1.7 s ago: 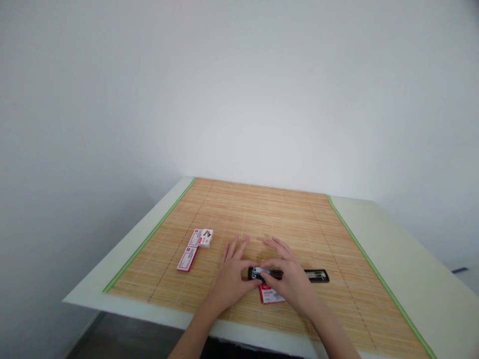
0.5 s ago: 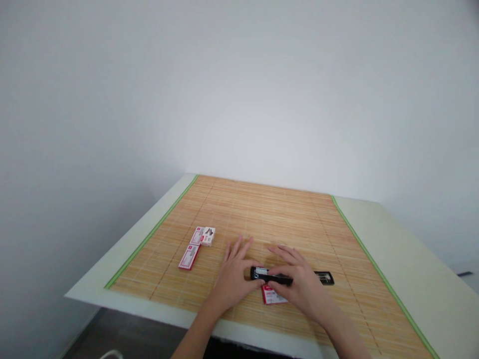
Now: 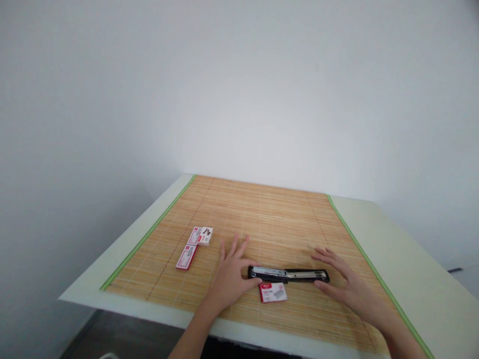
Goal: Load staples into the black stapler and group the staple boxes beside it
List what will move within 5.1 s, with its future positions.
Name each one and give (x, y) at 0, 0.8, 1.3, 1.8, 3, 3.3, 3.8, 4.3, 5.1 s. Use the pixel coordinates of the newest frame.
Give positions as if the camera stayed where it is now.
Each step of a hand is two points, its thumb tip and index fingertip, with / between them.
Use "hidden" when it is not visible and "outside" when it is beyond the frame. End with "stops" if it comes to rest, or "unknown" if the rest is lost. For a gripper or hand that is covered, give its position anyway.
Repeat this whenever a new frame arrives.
black stapler: (287, 274) (269, 269) (269, 270) (292, 271) (277, 279) stops
red-bordered white staple box: (195, 236) (195, 236) (195, 236) (195, 236) (195, 236) (195, 236) (195, 236) (194, 234) (259, 278)
left hand: (260, 283)/(261, 268) (262, 283)/(260, 268) (259, 280)/(259, 267) (253, 290)/(280, 277) (261, 304)/(266, 273) (262, 304)/(266, 274) (207, 254)/(201, 239) (200, 238)/(195, 223) (265, 303)/(261, 261)
right hand: (317, 281)/(312, 258) (267, 271)/(265, 262) (273, 276)/(271, 269) (296, 280)/(296, 273) (279, 305)/(284, 295) (279, 304)/(285, 294) (279, 305)/(285, 287) (282, 303)/(286, 267) (281, 302)/(283, 270)

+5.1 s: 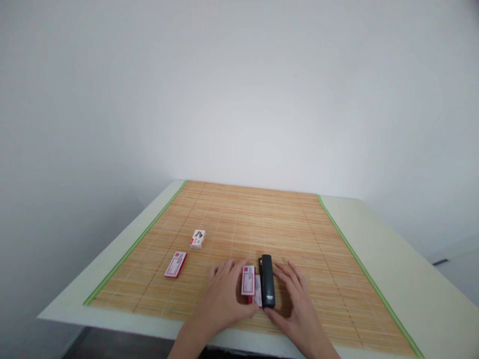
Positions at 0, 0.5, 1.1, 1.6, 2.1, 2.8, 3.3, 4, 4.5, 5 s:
red-bordered white staple box: (249, 281) (248, 289) (255, 290) (255, 290) (255, 290) hidden hidden hidden hidden hidden
red-bordered white staple box: (176, 264) (176, 264) (176, 264) (176, 264) (173, 266) (254, 289) stops
small white box with black picture: (198, 238) (198, 238) (198, 238) (198, 238) (198, 238) (198, 238) (198, 238) (198, 238) (226, 242) (249, 251)
left hand: (254, 306)/(251, 264) (260, 317)/(254, 278) (255, 313)/(254, 281) (230, 307)/(232, 255) (176, 278)/(182, 253) (255, 313)/(258, 282) (264, 319)/(263, 278) (202, 250)/(199, 232) (221, 247)/(223, 241) (247, 245)/(248, 243)
right hand: (271, 305)/(272, 272) (272, 305)/(273, 289) (271, 306)/(272, 293) (272, 308)/(272, 288) (273, 307)/(272, 285) (272, 306)/(271, 284) (271, 306)/(270, 287) (273, 308)/(270, 283) (272, 307)/(271, 281) (267, 313)/(270, 276)

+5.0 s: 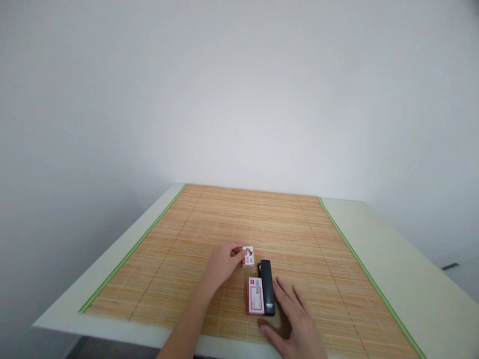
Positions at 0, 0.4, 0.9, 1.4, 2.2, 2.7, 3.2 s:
black stapler: (267, 287) (267, 287) (267, 287) (271, 286) (337, 281) stops
red-bordered white staple box: (255, 295) (255, 295) (255, 295) (259, 294) (329, 289) stops
small white box with black picture: (248, 256) (254, 266) (254, 267) (256, 267) (316, 262) stops
left hand: (246, 251)/(248, 248) (251, 260)/(253, 257) (246, 277)/(242, 262) (264, 306)/(250, 274) (337, 300)/(321, 267) (328, 300)/(315, 267) (295, 302)/(302, 273)
right hand: (267, 323)/(270, 284) (263, 317)/(274, 284) (263, 318)/(274, 284) (271, 322)/(274, 286) (341, 314)/(341, 284) (342, 315)/(341, 286) (336, 312)/(339, 283)

